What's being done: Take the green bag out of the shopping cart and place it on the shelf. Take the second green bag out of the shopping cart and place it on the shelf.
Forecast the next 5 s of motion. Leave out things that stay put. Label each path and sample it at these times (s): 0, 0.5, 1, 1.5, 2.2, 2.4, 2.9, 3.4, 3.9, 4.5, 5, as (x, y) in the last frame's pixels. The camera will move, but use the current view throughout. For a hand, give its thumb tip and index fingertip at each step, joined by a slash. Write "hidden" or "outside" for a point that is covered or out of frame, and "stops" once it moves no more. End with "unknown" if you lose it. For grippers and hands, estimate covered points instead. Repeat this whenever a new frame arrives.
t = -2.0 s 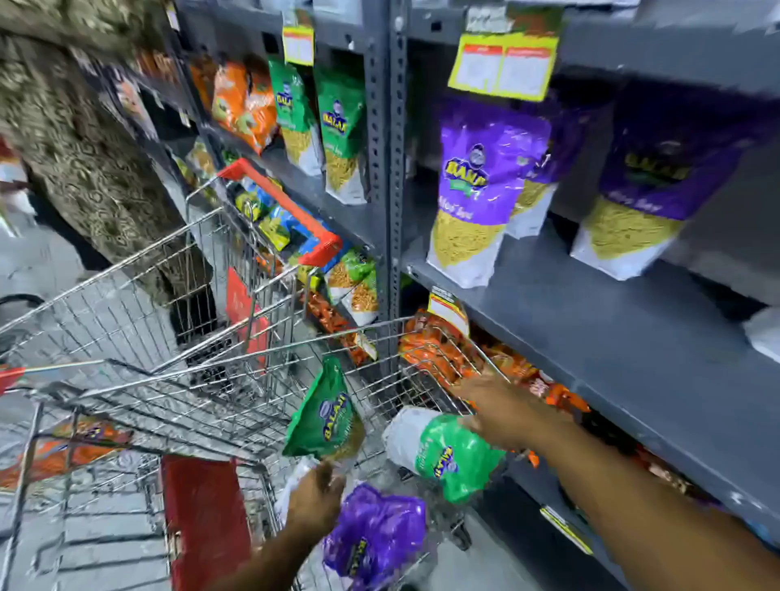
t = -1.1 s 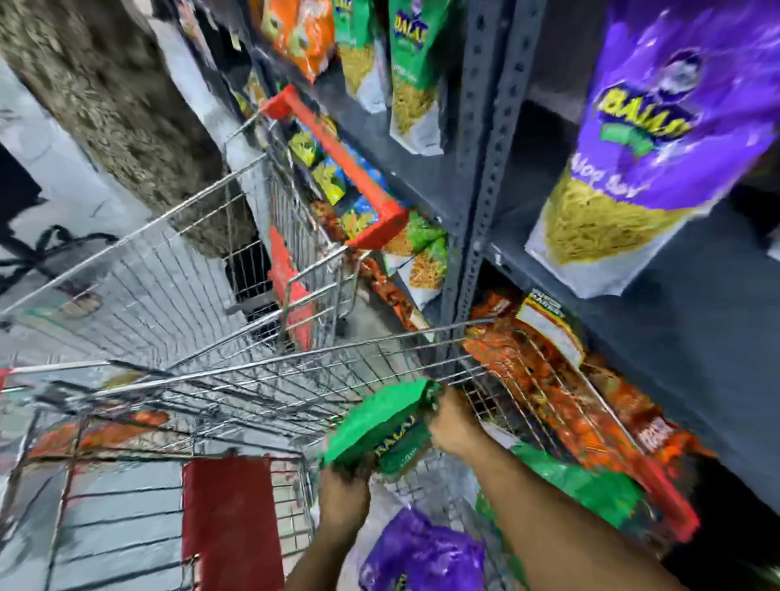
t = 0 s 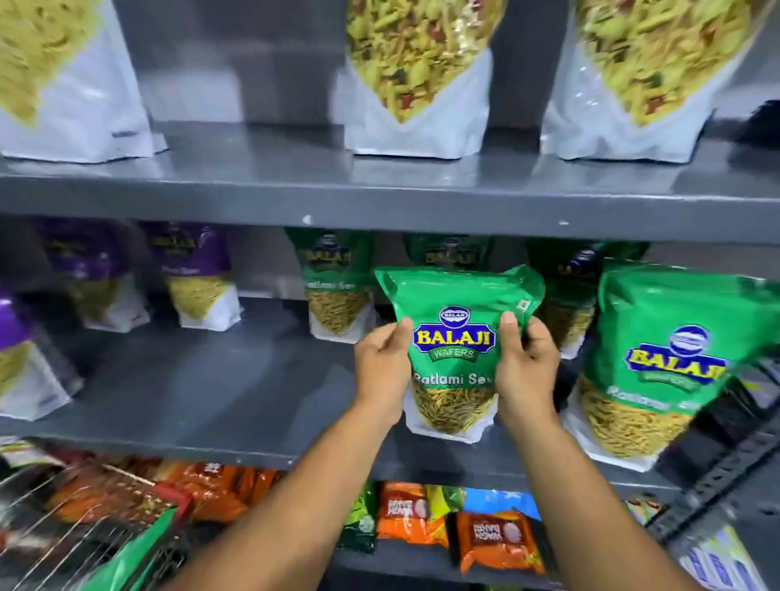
green Balaji Ratlami Sev bag: (455, 351) (475, 351) (478, 344) (478, 344) (478, 344) (478, 344) (478, 344) (478, 344) (478, 344) hidden hidden
green Balaji Ratlami Sev bag: (128, 561) (128, 561) (128, 561) (128, 561) outside outside outside (234, 346) (318, 354) (274, 338) (274, 338)
left hand: (408, 321)/(421, 333) (429, 321)/(448, 336) (332, 365)/(342, 379) outside outside outside outside (195, 332)/(210, 323) (277, 326)/(290, 321) outside outside
right hand: (506, 313)/(495, 315) (528, 316)/(518, 327) (474, 403)/(499, 373) (86, 530)/(79, 511) (135, 535)/(143, 537) (131, 544)/(143, 540) (7, 491)/outside (283, 284)/(270, 287) (364, 320)/(368, 305) (78, 559)/(76, 528) outside

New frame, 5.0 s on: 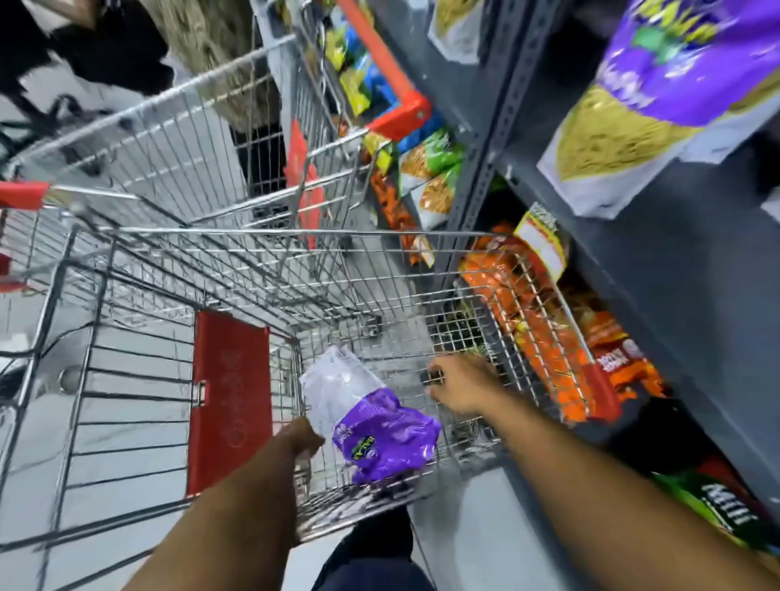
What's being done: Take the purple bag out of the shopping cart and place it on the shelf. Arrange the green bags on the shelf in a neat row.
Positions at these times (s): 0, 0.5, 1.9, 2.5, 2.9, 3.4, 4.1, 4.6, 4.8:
purple Balaji Aloo Sev bag: (369, 417) (368, 423) outside outside outside outside outside stops
left hand: (320, 437)/(310, 438) (337, 470)/(342, 473) outside outside/(774, 205) (767, 354)/(772, 200) (768, 354)/(777, 210) outside outside outside
right hand: (423, 389)/(425, 370) (419, 421)/(419, 424) outside outside outside outside outside unknown

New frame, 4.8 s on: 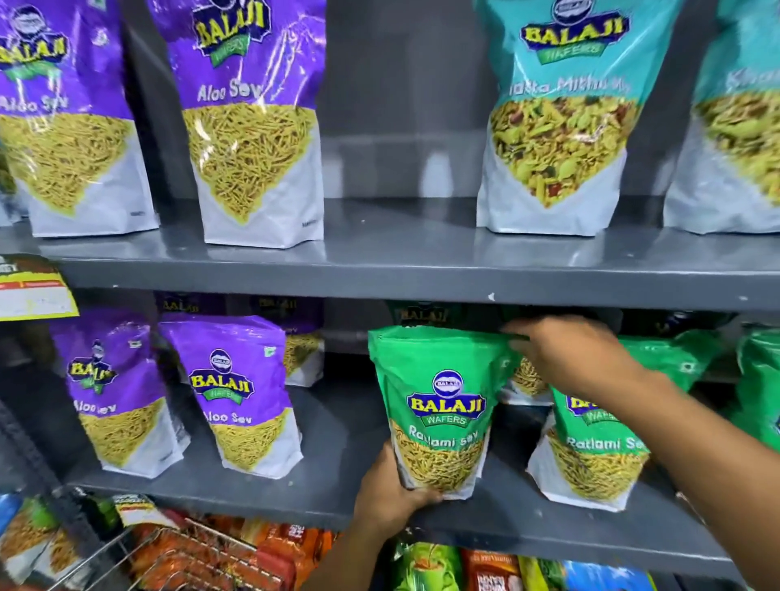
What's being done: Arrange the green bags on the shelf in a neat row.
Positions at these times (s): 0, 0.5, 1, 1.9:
green Balaji Ratlami Sev bag: (603, 424) (621, 420) (618, 419) (630, 428)
left hand: (448, 502)/(412, 441) (509, 564)/(473, 507) (594, 504)/(552, 446) (589, 510)/(544, 439)
right hand: (508, 348)/(494, 330) (572, 349)/(552, 317) (596, 337)/(582, 322) (718, 381)/(703, 338)

